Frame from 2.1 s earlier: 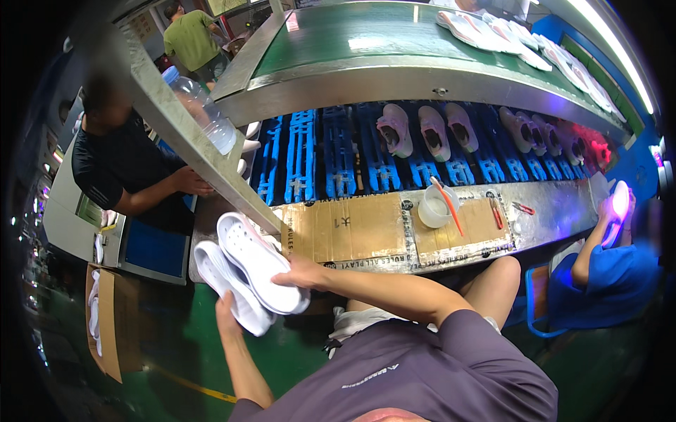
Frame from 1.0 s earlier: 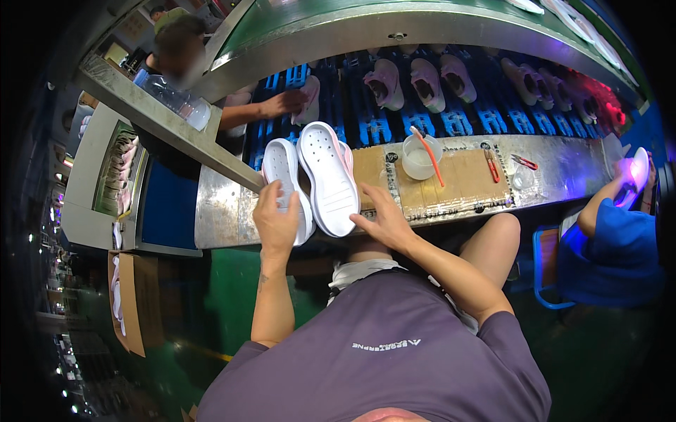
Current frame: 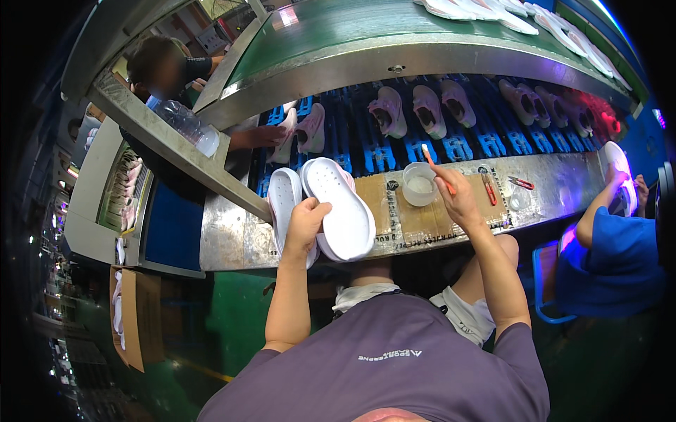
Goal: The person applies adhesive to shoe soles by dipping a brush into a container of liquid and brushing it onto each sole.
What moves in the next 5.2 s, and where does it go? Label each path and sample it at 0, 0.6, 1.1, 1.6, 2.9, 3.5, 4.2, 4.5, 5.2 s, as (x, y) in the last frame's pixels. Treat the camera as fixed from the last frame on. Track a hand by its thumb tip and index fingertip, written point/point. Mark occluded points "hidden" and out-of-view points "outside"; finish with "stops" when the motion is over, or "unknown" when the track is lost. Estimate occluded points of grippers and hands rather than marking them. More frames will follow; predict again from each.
orange-handled brush: (437, 170) (444, 174) (447, 176) (425, 208) (422, 258) (457, 190) (487, 208) (472, 206) (437, 176)
white and pink shoe sole: (338, 208) (333, 214) (350, 211) (367, 203) (357, 212) (379, 192) (311, 3) (311, 3) hidden
left hand: (326, 205)/(329, 207) (307, 222)/(346, 202) (333, 232)/(362, 202) (352, 227)/(375, 198) (379, 208)/(361, 165) (384, 229)/(375, 181) (327, 53)/(366, 57) (294, 198)/(270, 199) (295, 205)/(279, 196)
right hand: (435, 182)/(432, 168) (445, 169)/(447, 172) (449, 174)/(448, 173) (434, 213)/(427, 207) (430, 263)/(422, 256) (484, 195)/(462, 193) (507, 216)/(492, 210) (489, 211)/(475, 207) (436, 174)/(438, 173)

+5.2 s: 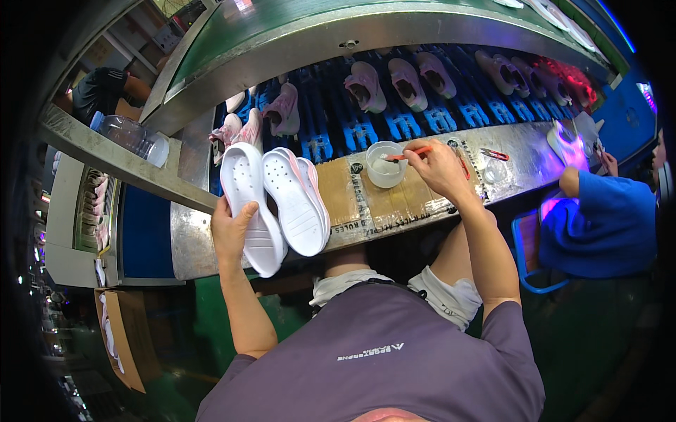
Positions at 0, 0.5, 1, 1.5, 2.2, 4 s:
orange-handled brush: (408, 155) (420, 160) (398, 180) (389, 219) (393, 222) (418, 170)
white and pink shoe sole: (250, 209) (310, 221) (322, 247) (321, 201) (287, 165) hidden
left hand: (256, 203)/(240, 195) (275, 216)/(313, 188) (298, 212)/(350, 229) (288, 194)/(321, 177) (278, 189)/(278, 139) (291, 207)/(256, 187)
right hand: (407, 153)/(409, 152) (420, 161)/(416, 157) (405, 184)/(397, 180) (400, 222)/(392, 215) (400, 225)/(395, 220) (428, 171)/(421, 168)

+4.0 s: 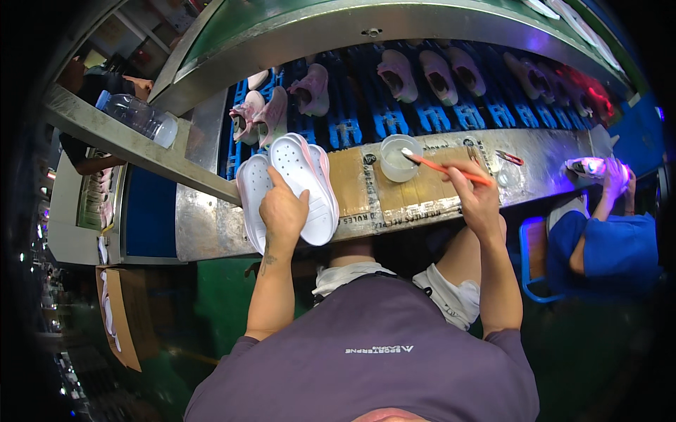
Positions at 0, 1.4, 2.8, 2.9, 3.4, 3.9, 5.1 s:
orange-handled brush: (444, 169) (390, 173) (404, 200) (406, 200) (398, 233) (407, 207) (457, 183)
white and pink shoe sole: (303, 189) (309, 206) (277, 169) (281, 186) (323, 205) (338, 192) hidden
left hand: (304, 194)/(269, 171) (297, 198)/(333, 181) (332, 220)/(311, 147) (348, 222)/(316, 150) (341, 180)/(327, 138) (360, 182)/(332, 143) (246, 142)/(241, 141)
right hand: (453, 171)/(446, 167) (402, 168)/(391, 168) (411, 200)/(404, 201) (412, 199)/(402, 203) (409, 236)/(398, 230) (433, 195)/(401, 202) (478, 189)/(462, 182)

